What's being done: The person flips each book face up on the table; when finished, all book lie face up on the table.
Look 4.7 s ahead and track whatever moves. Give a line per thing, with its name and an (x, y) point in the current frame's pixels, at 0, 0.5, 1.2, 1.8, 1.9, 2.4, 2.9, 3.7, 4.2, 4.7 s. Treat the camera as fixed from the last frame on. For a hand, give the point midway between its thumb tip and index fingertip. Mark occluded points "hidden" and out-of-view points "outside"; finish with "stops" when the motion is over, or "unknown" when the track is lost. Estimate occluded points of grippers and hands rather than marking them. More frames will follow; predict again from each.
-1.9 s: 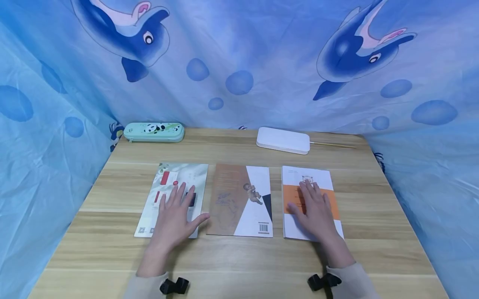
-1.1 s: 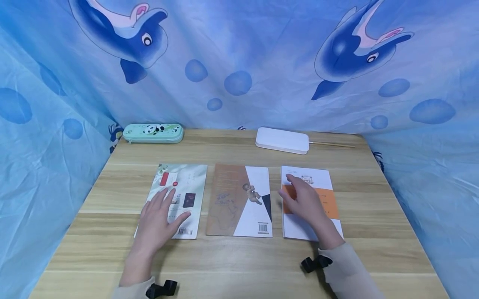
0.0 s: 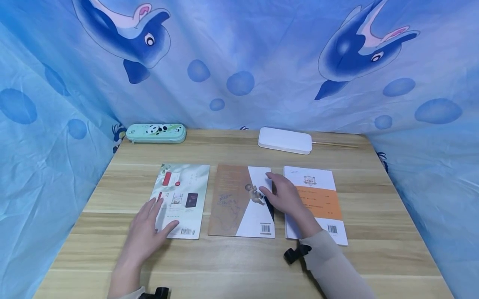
pale green and white magazine: (176, 200) (176, 200) (176, 200) (176, 200) (176, 200) (176, 200) (176, 200) (176, 200) (177, 197) (167, 186)
left hand: (164, 211) (157, 223) (156, 228) (152, 230) (152, 230) (152, 230) (152, 230) (151, 230) (140, 227) (127, 222)
right hand: (259, 181) (249, 176) (229, 174) (217, 173) (214, 172) (209, 168) (202, 173) (200, 169) (201, 163) (196, 149)

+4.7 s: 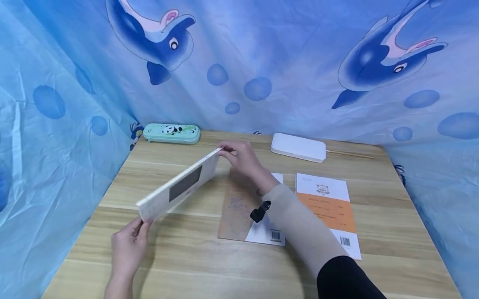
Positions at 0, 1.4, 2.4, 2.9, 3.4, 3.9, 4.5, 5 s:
pale green and white magazine: (182, 186) (176, 194) (180, 197) (180, 197) (180, 197) (179, 197) (181, 198) (183, 199)
left hand: (142, 219) (139, 224) (136, 200) (142, 189) (142, 193) (141, 204) (145, 218) (150, 226)
right hand: (212, 151) (199, 162) (211, 183) (212, 197) (212, 195) (212, 187) (214, 174) (213, 174)

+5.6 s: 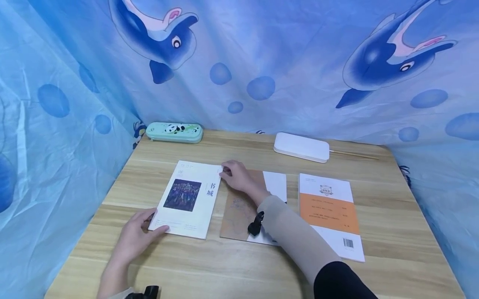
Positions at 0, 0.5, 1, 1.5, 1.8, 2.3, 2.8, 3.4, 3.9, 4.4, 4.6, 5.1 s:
brown and white portrait art book: (255, 206) (255, 206) (255, 206) (255, 206) (255, 206) (255, 206) (255, 206) (255, 206) (257, 207) (257, 202) (257, 199) (256, 189)
left hand: (156, 220) (177, 207) (194, 208) (207, 211) (214, 214) (222, 221) (229, 228) (229, 227) (228, 227) (229, 223) (224, 222) (214, 210)
right hand: (215, 171) (226, 171) (240, 172) (257, 175) (265, 176) (277, 175) (276, 178) (282, 174) (283, 180) (287, 178) (289, 175) (293, 163)

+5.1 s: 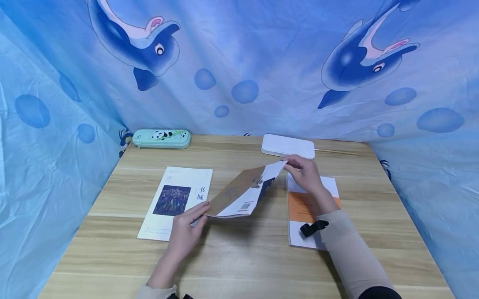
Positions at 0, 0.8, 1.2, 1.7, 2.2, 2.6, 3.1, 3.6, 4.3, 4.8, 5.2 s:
brown and white portrait art book: (245, 190) (240, 181) (239, 185) (238, 197) (237, 202) (238, 202) (239, 203) (237, 201) (239, 201) (244, 201) (246, 201)
left hand: (203, 213) (200, 209) (199, 212) (205, 224) (203, 213) (202, 201) (205, 191) (201, 194) (205, 205) (215, 223) (217, 226)
right hand: (279, 163) (280, 156) (272, 156) (257, 163) (255, 171) (261, 186) (265, 207) (266, 205) (266, 185) (264, 178) (262, 177)

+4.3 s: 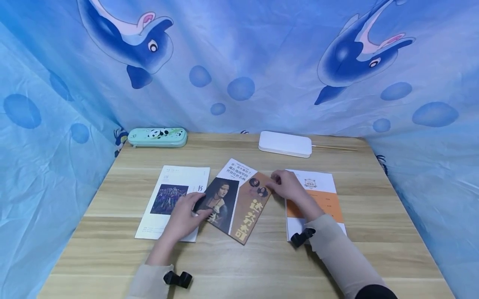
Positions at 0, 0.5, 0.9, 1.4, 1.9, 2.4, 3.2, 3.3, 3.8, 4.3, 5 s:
left hand: (203, 204) (213, 221) (215, 224) (218, 219) (231, 212) (247, 215) (269, 220) (271, 221) (281, 227) (288, 233) (288, 233)
right hand: (264, 182) (261, 176) (260, 174) (262, 174) (274, 174) (290, 177) (322, 178) (325, 177) (332, 178) stops

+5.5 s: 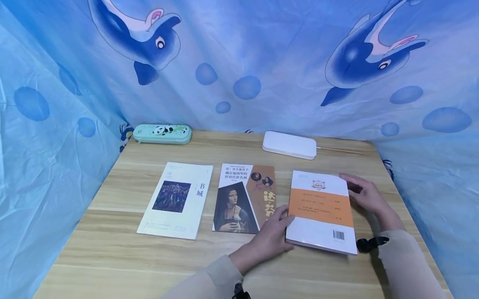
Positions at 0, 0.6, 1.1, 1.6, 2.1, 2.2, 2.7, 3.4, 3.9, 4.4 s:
orange and white illustrated book: (320, 210) (320, 201) (317, 192) (308, 185) (304, 195) (303, 197) (301, 204) (304, 204) (308, 207) (310, 206)
left hand: (292, 234) (285, 225) (280, 212) (270, 206) (277, 221) (280, 229) (273, 215) (270, 198) (278, 211) (286, 227)
right hand: (340, 183) (346, 175) (351, 166) (345, 162) (326, 163) (319, 164) (316, 173) (333, 190) (332, 186) (326, 179)

